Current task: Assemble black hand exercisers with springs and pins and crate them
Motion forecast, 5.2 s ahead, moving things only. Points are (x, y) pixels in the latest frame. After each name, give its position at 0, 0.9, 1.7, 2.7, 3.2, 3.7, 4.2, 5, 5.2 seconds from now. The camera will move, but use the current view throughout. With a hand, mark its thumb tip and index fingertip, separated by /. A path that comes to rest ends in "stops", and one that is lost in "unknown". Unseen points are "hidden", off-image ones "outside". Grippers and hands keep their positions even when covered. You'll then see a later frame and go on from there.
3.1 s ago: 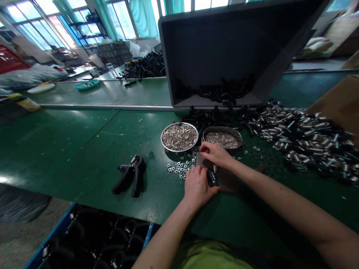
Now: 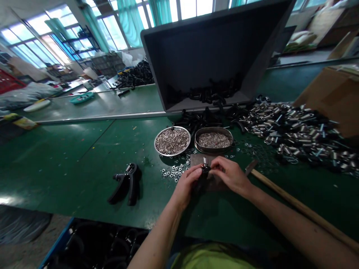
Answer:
wooden-handled hammer: (288, 197) (279, 191) (262, 191) (282, 198) (282, 192) stops
black exerciser handle: (203, 177) (210, 180) (210, 180) (208, 177) (210, 186) (224, 188) (220, 191) (224, 208) (220, 211)
black hooked exerciser handle: hidden hidden hidden hidden hidden hidden (188, 114) (201, 183) (198, 187)
left hand: (202, 169)/(205, 166) (218, 191)/(209, 174) (218, 191)/(208, 175) (218, 187)/(205, 173) (210, 174)/(211, 180) (194, 138)/(196, 136) (193, 120)/(191, 119) (227, 200)/(210, 175) (221, 198)/(209, 181)
right hand: (211, 167)/(210, 169) (266, 182)/(264, 181) (246, 182)/(237, 173) (254, 182)/(247, 170) (217, 172)/(215, 176) (222, 171)/(220, 170) (219, 172)/(215, 173) (221, 183)/(217, 187) (220, 187)/(214, 187)

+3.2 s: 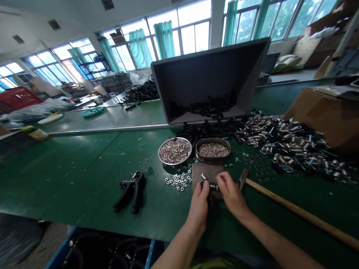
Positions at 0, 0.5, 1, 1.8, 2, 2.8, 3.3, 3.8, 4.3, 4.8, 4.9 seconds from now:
black exerciser handle: (210, 191) (224, 195) (220, 198) (223, 211) (219, 214) (217, 215) (212, 205) (208, 201) stops
black hooked exerciser handle: hidden hidden (189, 126) (202, 189) (199, 193) (198, 202) (200, 189) (192, 198) stops
left hand: (210, 180)/(211, 186) (195, 148)/(196, 146) (193, 132)/(192, 131) (225, 202)/(210, 180) (220, 201)/(209, 187) (218, 217)/(201, 182) (209, 193)/(202, 172) (177, 154)/(177, 155) (178, 154)/(177, 153) (196, 180)/(194, 180) (196, 180)/(193, 181)
right hand: (216, 178)/(214, 183) (221, 178)/(219, 177) (219, 180)/(215, 181) (219, 187)/(216, 192) (218, 191)/(213, 192) (205, 193)/(207, 197) (203, 182)/(210, 186) (180, 152)/(179, 155) (194, 158)/(191, 158) (200, 172)/(200, 175) (201, 174)/(201, 176)

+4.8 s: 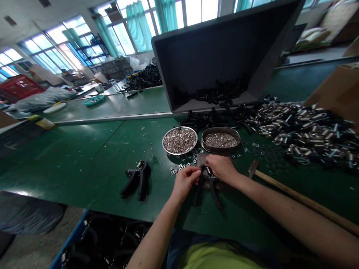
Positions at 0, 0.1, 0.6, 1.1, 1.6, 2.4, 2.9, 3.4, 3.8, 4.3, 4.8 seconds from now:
wooden-handled hammer: (291, 193) (291, 193) (288, 192) (247, 182) (268, 194) (262, 173) (258, 161) stops
black exerciser handle: (215, 192) (215, 193) (215, 192) (215, 192) (214, 193) (202, 183) (204, 186) (204, 186) (204, 186) (204, 186) (203, 189)
black hooked exerciser handle: (198, 189) (198, 189) (201, 182) (200, 182) (201, 180) (222, 188) stops
left hand: (203, 171)/(200, 171) (203, 171)/(199, 172) (204, 176)/(207, 171) (206, 179)/(207, 173) (201, 186)/(207, 177) (214, 178)/(211, 168) (213, 140)/(213, 140) (215, 142)/(214, 142) (205, 167)/(201, 166) (208, 170)/(204, 170) (212, 174)/(212, 174)
right hand: (206, 163)/(206, 166) (208, 165)/(207, 167) (268, 182)/(273, 182) (227, 169)/(218, 163) (243, 183)/(234, 172) (210, 143)/(212, 141) (224, 138)/(223, 138) (220, 154)/(218, 155) (213, 162)/(213, 164) (213, 162)/(213, 164) (214, 163)/(212, 161)

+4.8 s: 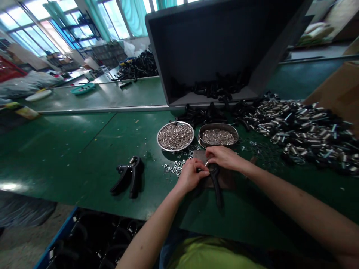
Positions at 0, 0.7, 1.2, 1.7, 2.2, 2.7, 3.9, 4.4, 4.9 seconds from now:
wooden-handled hammer: (254, 161) (270, 162) (240, 177) (248, 192) (284, 187) (298, 200) stops
black exerciser handle: (198, 188) (198, 187) (199, 186) (200, 182) (139, 163) (122, 171) (122, 176) stops
black hooked exerciser handle: (217, 188) (217, 187) (217, 186) (217, 188) (158, 168) (134, 174) (134, 178) stops
black exerciser handle: hidden hidden hidden hidden hidden (223, 115) (167, 165) (178, 165) (183, 170)
steel coil spring: hidden hidden hidden hidden hidden hidden hidden (280, 146) (274, 154)
left hand: (208, 173)/(208, 172) (209, 173)/(207, 167) (209, 173)/(206, 166) (205, 184)/(200, 181) (149, 166)/(147, 165) (125, 168)/(121, 167) (173, 166)/(174, 162) (175, 166)/(180, 165) (193, 171)/(191, 166)
right hand: (210, 161)/(209, 159) (266, 167)/(257, 153) (237, 168)/(229, 156) (240, 185)/(229, 173) (269, 177)/(266, 168) (221, 118)/(221, 115) unknown

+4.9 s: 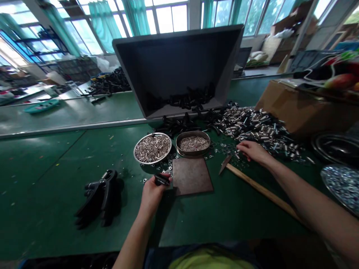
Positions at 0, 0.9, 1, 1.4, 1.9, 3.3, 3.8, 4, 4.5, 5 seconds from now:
black exerciser handle: (161, 181) (177, 186) (178, 189) (187, 202) (193, 194) (192, 194) (185, 197) (183, 197) (183, 199) (176, 199)
steel coil spring: (238, 152) (195, 180) (194, 179) (195, 175) (197, 181) (192, 183) (191, 176) (181, 175) (178, 176) (168, 179)
steel coil spring: hidden hidden hidden (204, 170) (207, 163) stops
black adjusting knob screw: hidden hidden hidden hidden hidden hidden hidden hidden (190, 187) (183, 188)
left hand: (171, 179)/(169, 176) (192, 186)/(191, 181) (190, 188)/(190, 182) (197, 189)/(196, 188) (209, 195)/(203, 191) (194, 181)/(199, 192) (181, 176)/(194, 188) (180, 175)/(186, 186) (180, 180)/(183, 187) (174, 183)/(175, 188)
right hand: (234, 147)/(239, 151) (193, 182)/(192, 179) (193, 181)/(192, 177) (194, 179)/(193, 174) (196, 185)/(193, 181) (194, 183)/(192, 183) (232, 135)/(233, 131) (234, 136)/(233, 133) (190, 186)/(188, 187) (184, 186)/(179, 182)

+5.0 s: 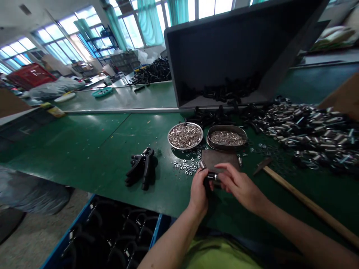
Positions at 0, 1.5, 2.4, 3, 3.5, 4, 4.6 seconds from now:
black exerciser handle: (208, 185) (215, 175) (215, 177) (216, 177) (206, 173) (211, 180) (222, 179)
steel coil spring: (202, 165) (219, 166) (220, 166) (220, 165) (213, 156) (214, 159) (228, 167)
black adjusting knob screw: (216, 177) (218, 177) (218, 178) (219, 179) (201, 160) (206, 165) (225, 182)
left hand: (208, 170)/(208, 175) (222, 185)/(213, 169) (222, 185)/(213, 170) (222, 185)/(218, 165) (203, 157)/(208, 161) (204, 160)/(212, 165) (231, 188)/(226, 168)
right hand: (219, 175)/(212, 171) (194, 136)/(192, 135) (214, 165)/(215, 169) (221, 139)/(221, 139) (226, 144)/(224, 143) (218, 165)/(220, 168) (228, 170)/(230, 172)

